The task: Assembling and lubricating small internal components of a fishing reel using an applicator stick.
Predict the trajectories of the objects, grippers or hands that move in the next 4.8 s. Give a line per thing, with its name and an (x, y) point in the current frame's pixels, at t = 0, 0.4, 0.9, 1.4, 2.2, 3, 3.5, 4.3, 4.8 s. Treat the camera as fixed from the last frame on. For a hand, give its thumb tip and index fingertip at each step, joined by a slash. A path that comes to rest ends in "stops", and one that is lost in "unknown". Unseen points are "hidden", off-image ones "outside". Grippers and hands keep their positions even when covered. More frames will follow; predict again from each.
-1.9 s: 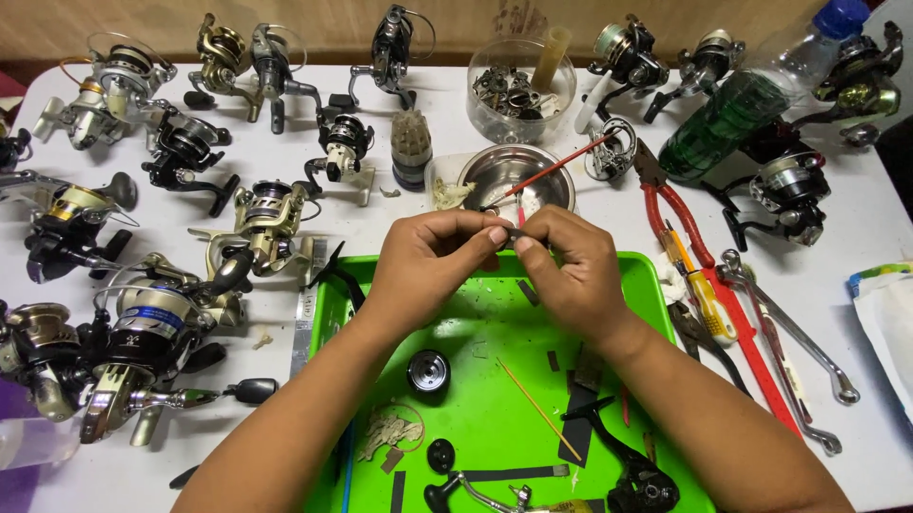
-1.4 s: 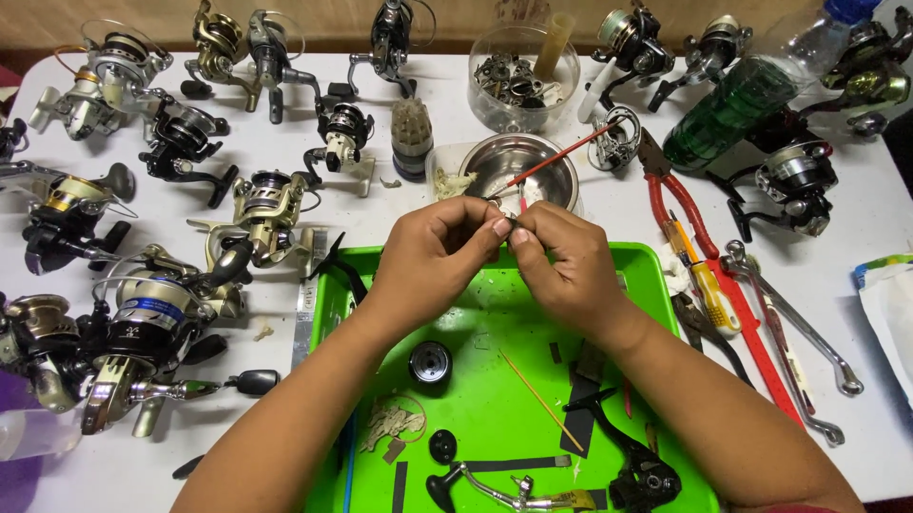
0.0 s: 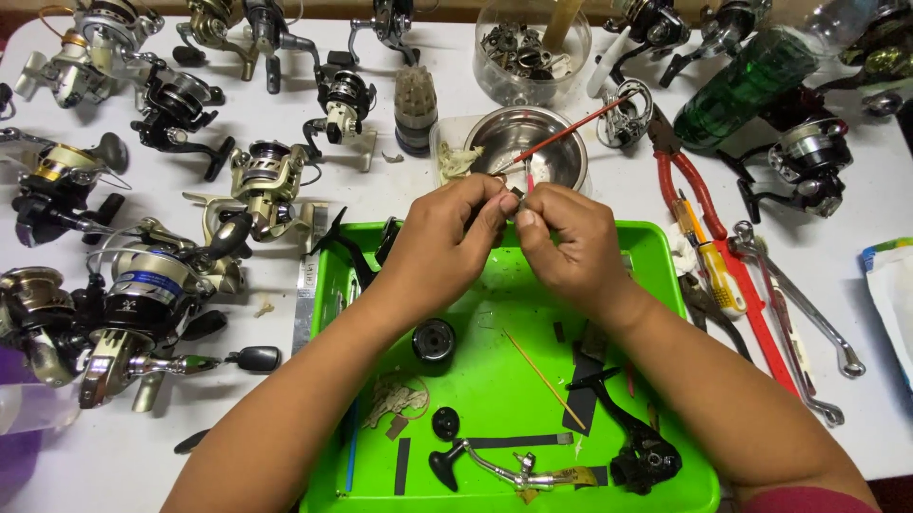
left hand: (509, 196)/(511, 211) (512, 203)/(513, 212) (504, 193)/(511, 207) (506, 194)/(510, 203) (512, 194)/(516, 186) (508, 190)/(513, 197) (508, 197)/(515, 191) (514, 188)/(514, 189) (513, 194)/(523, 195)
right hand: (527, 206)/(528, 237) (539, 203)/(533, 235) (519, 209)/(523, 241) (526, 204)/(524, 232) (535, 192)/(521, 221) (532, 187)/(529, 198) (523, 200)/(516, 222) (528, 195)/(514, 215) (530, 202)/(521, 228)

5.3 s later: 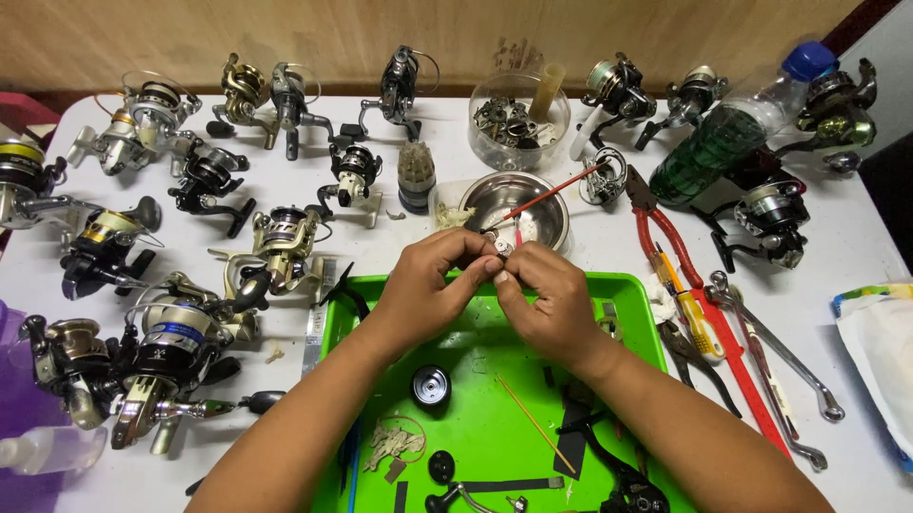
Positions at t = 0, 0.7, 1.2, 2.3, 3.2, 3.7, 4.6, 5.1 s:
right hand: (499, 268)/(505, 290) (511, 256)/(505, 273) (517, 260)/(508, 272) (503, 259)/(498, 279) (503, 264)/(499, 282) (502, 266)/(500, 285) (507, 263)/(498, 281) (502, 270)/(504, 286)

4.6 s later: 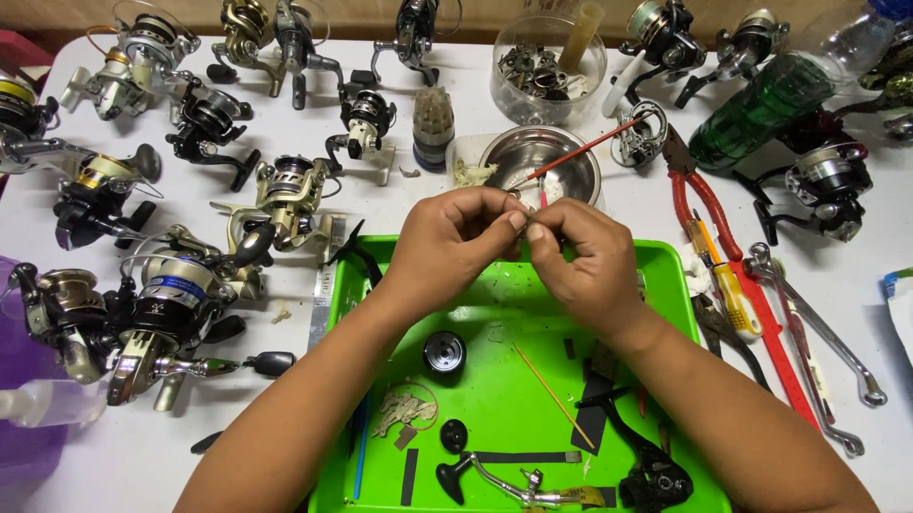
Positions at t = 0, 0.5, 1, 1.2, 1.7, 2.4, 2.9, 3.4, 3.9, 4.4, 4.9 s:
left hand: (521, 218)/(527, 215) (521, 213)/(527, 219) (523, 214)/(524, 222) (523, 215)/(531, 217) (520, 213)/(527, 219) (519, 205)/(517, 214) (518, 210)/(524, 216) (512, 206)/(523, 215) (516, 201)/(519, 195) (515, 208)/(519, 209) (517, 216)/(525, 218)
right hand: (536, 220)/(524, 240) (530, 229)/(530, 247) (529, 230)/(530, 252) (535, 223)/(531, 249) (528, 227)/(522, 252) (533, 211)/(523, 224) (530, 221)/(523, 247) (522, 228)/(522, 255) (540, 211)/(526, 233) (535, 215)/(531, 243) (540, 218)/(542, 250)

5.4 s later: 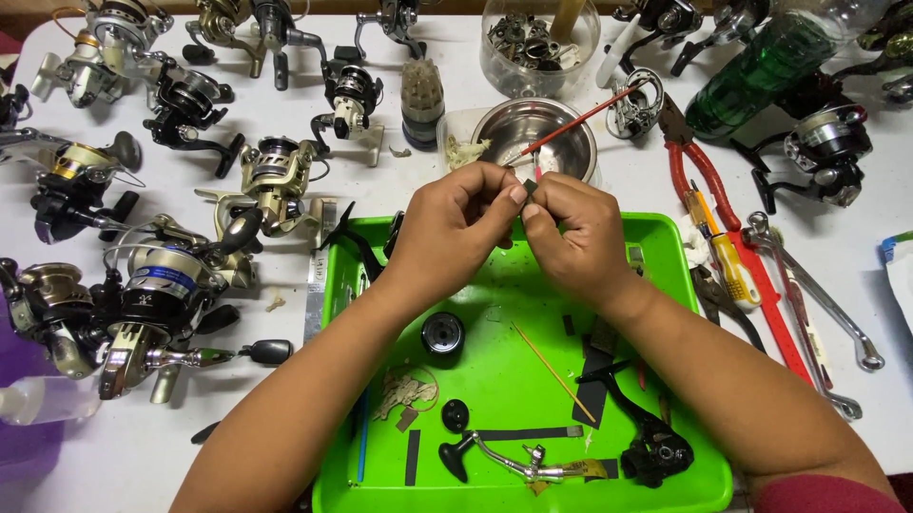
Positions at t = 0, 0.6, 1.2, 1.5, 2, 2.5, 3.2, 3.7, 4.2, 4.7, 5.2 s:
right hand: (529, 196)/(540, 233) (524, 204)/(536, 236) (528, 196)/(540, 229) (536, 192)/(544, 228) (539, 195)/(544, 231) (538, 194)/(537, 230) (538, 200)/(525, 233) (539, 197)/(527, 228) (531, 187)/(525, 208) (521, 194)/(524, 224) (540, 193)/(534, 219)

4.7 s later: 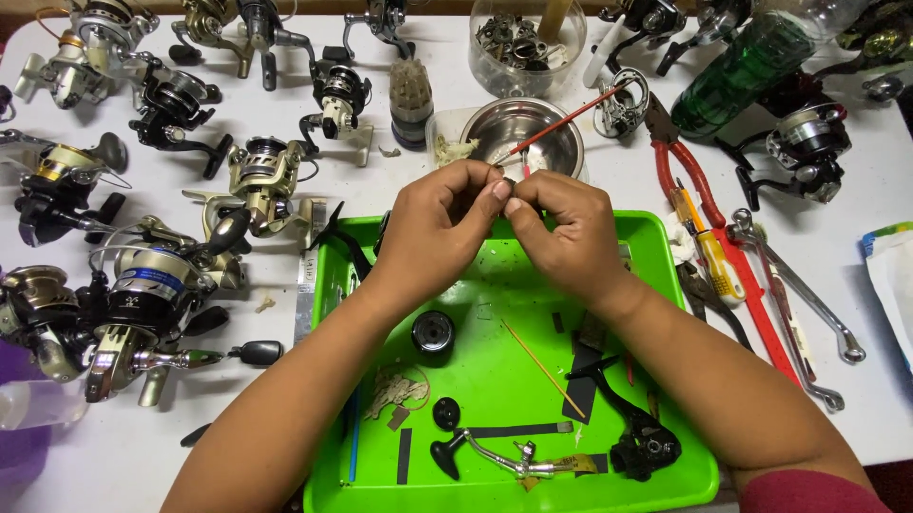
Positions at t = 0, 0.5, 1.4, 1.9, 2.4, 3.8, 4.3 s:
left hand: (497, 186)/(505, 195) (499, 191)/(509, 197) (505, 193)/(510, 201) (502, 197)/(510, 205) (501, 189)/(510, 191) (503, 193)/(514, 192) (529, 181)/(532, 188)
right hand: (510, 192)/(513, 221) (529, 191)/(523, 217) (518, 197)/(524, 227) (516, 200)/(522, 230) (519, 195)/(520, 224) (524, 190)/(531, 222) (551, 177)/(550, 201)

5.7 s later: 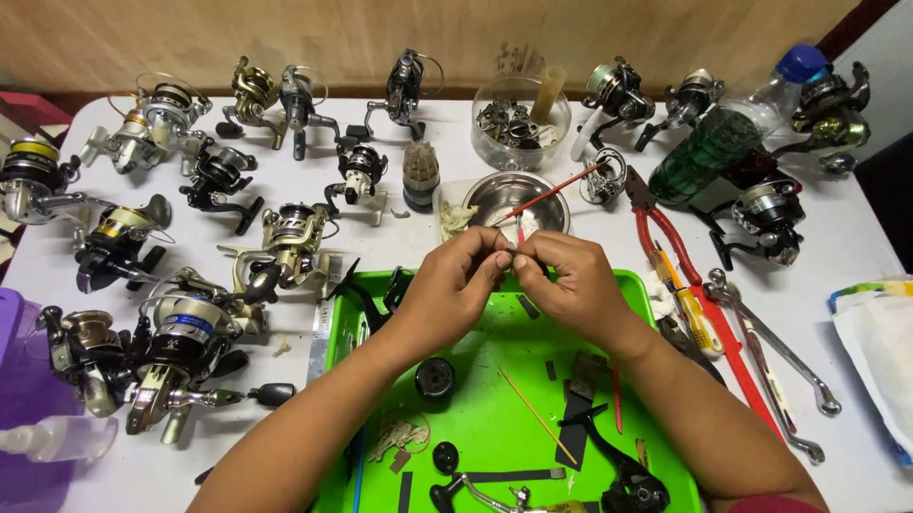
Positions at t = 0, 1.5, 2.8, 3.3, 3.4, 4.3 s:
small round metal gear: (511, 254) (510, 243) (510, 247) (512, 247) (513, 254) (522, 236)
left hand: (505, 251)/(508, 257) (499, 247)/(507, 255) (500, 247)/(510, 251) (503, 251)/(512, 256) (504, 253)/(512, 252) (497, 238)/(502, 234)
right hand: (516, 252)/(526, 278) (511, 254)/(522, 281) (511, 250)/(521, 280) (512, 258)/(523, 286) (517, 254)/(524, 280) (532, 234)/(522, 256)

